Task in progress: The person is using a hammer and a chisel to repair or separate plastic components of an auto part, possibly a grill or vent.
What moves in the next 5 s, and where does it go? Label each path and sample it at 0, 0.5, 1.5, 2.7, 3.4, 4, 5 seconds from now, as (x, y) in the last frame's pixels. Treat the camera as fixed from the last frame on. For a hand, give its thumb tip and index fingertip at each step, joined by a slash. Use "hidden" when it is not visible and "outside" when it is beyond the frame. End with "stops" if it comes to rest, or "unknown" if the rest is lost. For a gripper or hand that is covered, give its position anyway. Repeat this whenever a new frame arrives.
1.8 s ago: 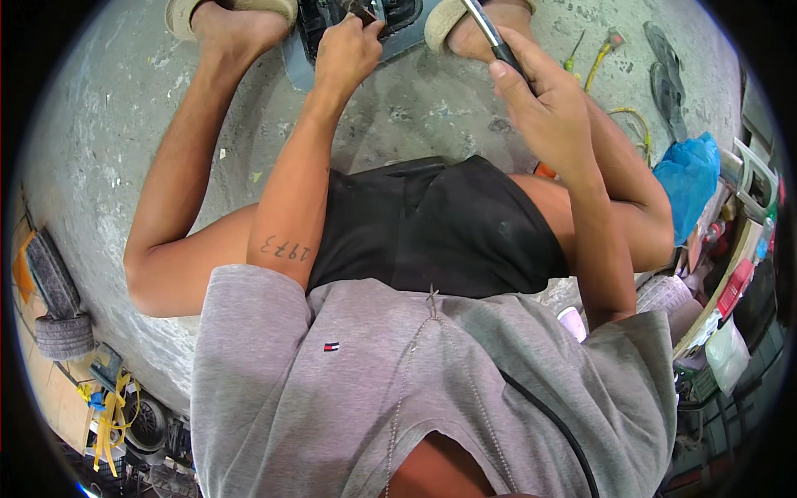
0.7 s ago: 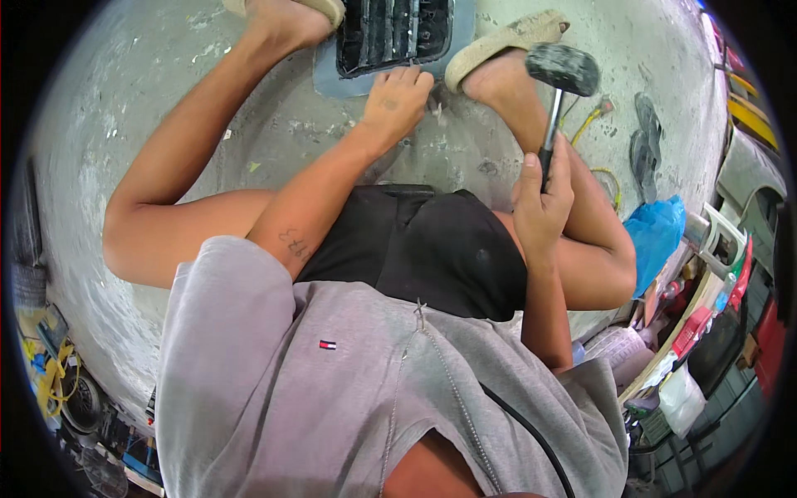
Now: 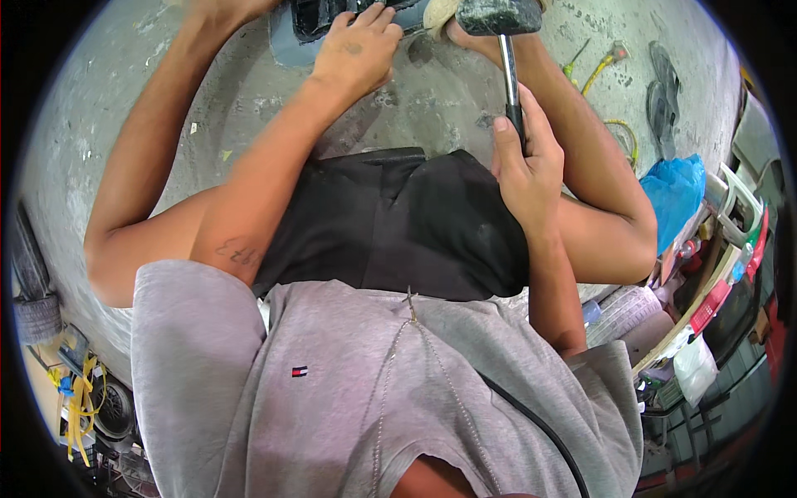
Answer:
black rubber mallet with chrome shaft: (508, 68) (510, 68) (505, 66) (465, 62) (477, 60) (456, 48) outside
flat dark metal chisel: (386, 16) (384, 16) (354, 5) outside outside outside (357, 0)
left hand: (409, 34)/(407, 18) (386, 31)/(378, 30) (359, 9)/(343, 15) (364, 10)/(355, 11) (361, 5)/(349, 9) (368, 3)/(354, 7) (366, 18)/(357, 19)
right hand: (501, 122)/(511, 89) (498, 120)/(509, 89) (495, 119)/(505, 87) (467, 118)/(478, 79) (474, 113)/(487, 80) (462, 102)/(470, 68) (476, 15)/outside

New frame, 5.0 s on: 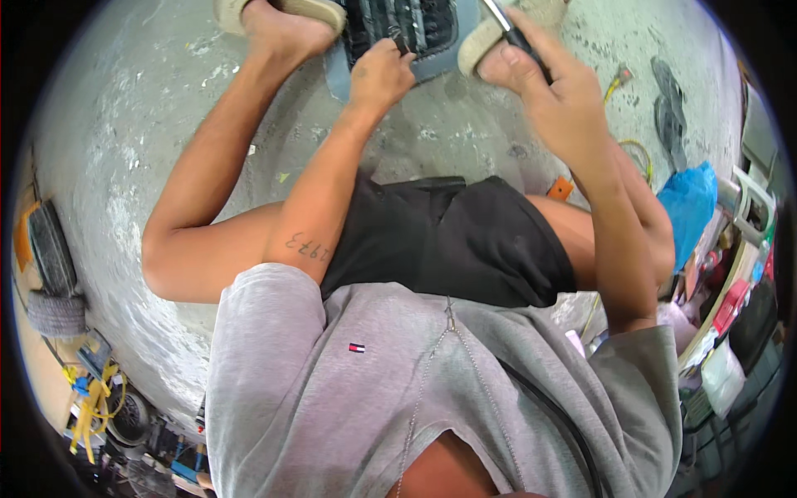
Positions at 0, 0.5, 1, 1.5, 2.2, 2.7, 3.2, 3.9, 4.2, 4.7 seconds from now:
black rubber mallet with chrome shaft: (496, 11) (537, 72) (549, 75) (533, 87) (443, 141) (438, 154) (434, 156) (441, 166) (439, 158) (453, 159)
flat dark metal chisel: (400, 42) (375, 48) (410, 45) (419, 24) (279, 63) (320, 82) (374, 98) (402, 94) (406, 83) (391, 78)
left hand: (409, 59)/(400, 59) (403, 53)/(398, 56) (411, 58)/(403, 58) (423, 57)/(415, 54) (315, 59)/(323, 60) (346, 73)/(351, 77) (413, 93)/(409, 79) (427, 126)/(424, 75) (400, 102)/(410, 75) (382, 94)/(386, 89)
right hand: (508, 60)/(506, 24) (530, 103)/(533, 79) (524, 116)/(539, 81) (514, 135)/(543, 95) (448, 186)/(448, 154) (441, 197)/(441, 173) (431, 186)/(439, 162) (427, 185)/(431, 174) (429, 176)/(430, 167) (443, 173)/(441, 163)

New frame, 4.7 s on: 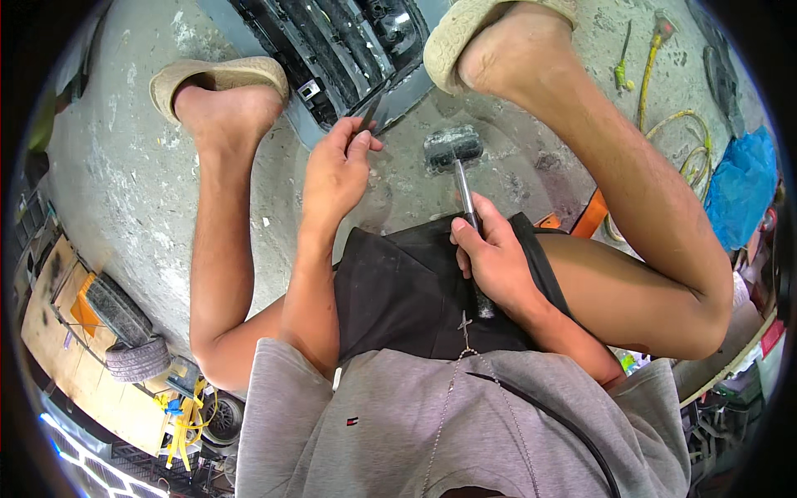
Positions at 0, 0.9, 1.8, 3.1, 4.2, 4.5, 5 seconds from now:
black rubber mallet with chrome shaft: (466, 197) (456, 162) (454, 131) (416, 118) (466, 151) (367, 147) (475, 127)
flat dark metal chisel: (370, 112) (371, 95) (376, 87) (360, 89) (348, 101) (344, 110) (350, 105)
left hand: (365, 137)/(370, 126) (362, 127)/(360, 125) (372, 114)/(365, 109) (357, 116)/(352, 113) (344, 127)/(336, 118) (339, 134)/(329, 123) (342, 130)/(339, 118)
right hand: (455, 223)/(455, 199) (453, 226)/(473, 164) (439, 178)/(466, 134) (418, 172)/(434, 118) (443, 164)/(499, 108) (369, 189)/(363, 130) (414, 188)/(451, 129)

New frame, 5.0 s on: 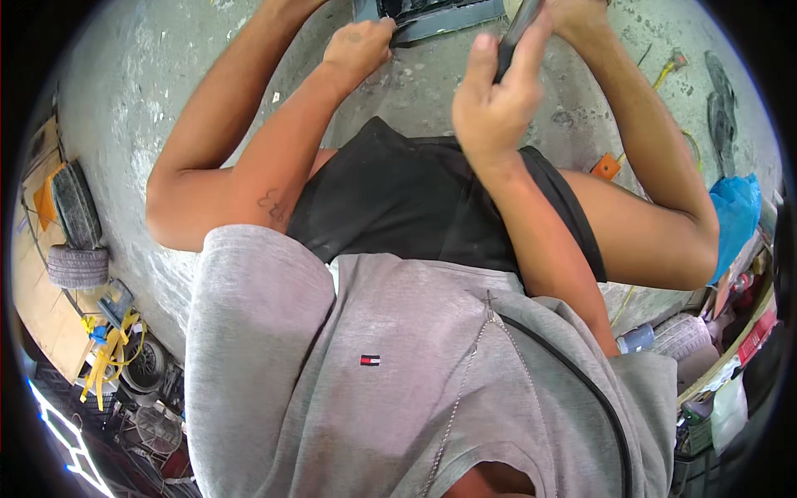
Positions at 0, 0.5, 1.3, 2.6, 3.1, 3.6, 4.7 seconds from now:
black rubber mallet with chrome shaft: (529, 10) (489, 26) (481, 30) (460, 40) (460, 60) (540, 40) (546, 31)
flat dark metal chisel: (400, 26) (391, 32) (386, 25) (356, 33) (388, 36) (407, 38) outside
left hand: (384, 43)/(385, 34) (381, 41)/(372, 41) (367, 40)/(370, 36) (353, 45)/(345, 47) (403, 36)/(395, 21) (401, 20)/(438, 32) outside/(414, 6)
right hand: (465, 46)/(511, 8) (462, 55)/(500, 20) (462, 58)/(484, 31) (452, 75)/(467, 45) (440, 90)/(456, 62) (507, 55)/(534, 45) (518, 46)/(542, 38)

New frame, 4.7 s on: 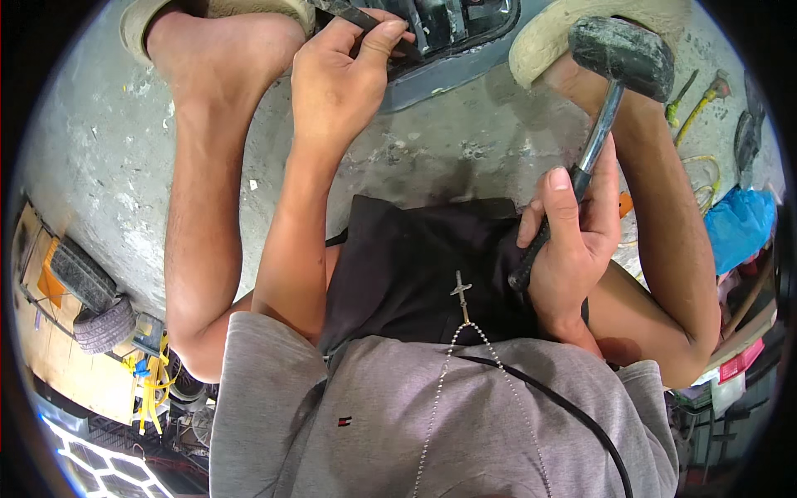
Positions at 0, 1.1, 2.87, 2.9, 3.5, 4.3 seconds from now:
black rubber mallet with chrome shaft: (600, 129) (598, 120) (732, 117) (723, 117) (699, 135) (678, 130)
flat dark metal chisel: (365, 24) (385, 24) (400, 11) (398, 10) (375, 53) (384, 79)
left hand: (395, 24)/(396, 36) (425, 31)/(421, 33) (432, 32)/(426, 22) (424, 31)/(421, 20) (420, 46)/(414, 57) (417, 58)/(412, 67)
right hand: (559, 170)/(589, 122) (548, 164)/(590, 118) (718, 210)/(739, 128) (707, 203)/(725, 129) (685, 192)/(693, 139) (667, 187)/(675, 140)

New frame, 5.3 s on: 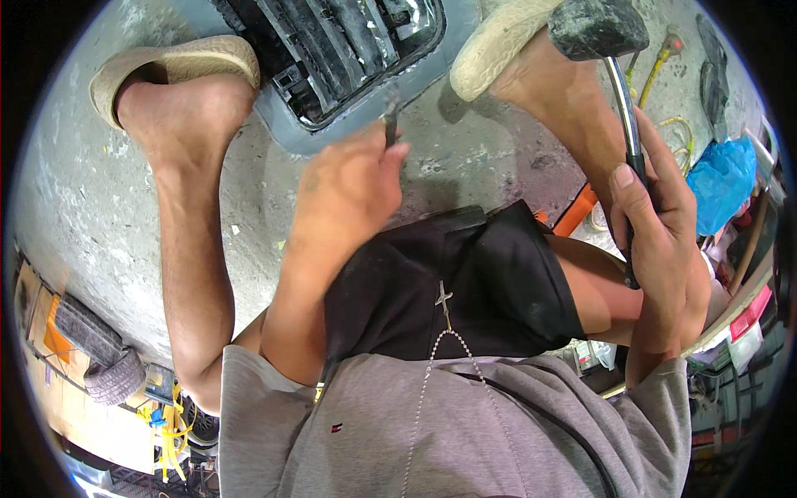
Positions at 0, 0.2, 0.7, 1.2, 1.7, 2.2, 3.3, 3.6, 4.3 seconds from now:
black rubber mallet with chrome shaft: (624, 106) (624, 105) (617, 104) (620, 105) (610, 105) (555, 131) (563, 126) stops
flat dark metal chisel: (391, 122) (321, 85) (311, 86) (312, 82) (321, 87) (324, 82) (271, 125) (272, 118) (277, 108)
left hand: (394, 151)/(384, 130) (372, 88)/(373, 90) (344, 77)/(351, 79) (343, 78)/(352, 79) (352, 81)/(352, 82) (351, 78)/(352, 81) (307, 115)/(318, 111) (308, 116)/(315, 112) (318, 100)/(325, 96)
right hand: (619, 168)/(622, 112) (620, 169)/(623, 112) (614, 168)/(618, 112) (613, 169)/(616, 112) (606, 163)/(617, 105) (565, 194)/(563, 130) (578, 183)/(569, 122) (578, 184)/(569, 122) (570, 182)/(564, 117)

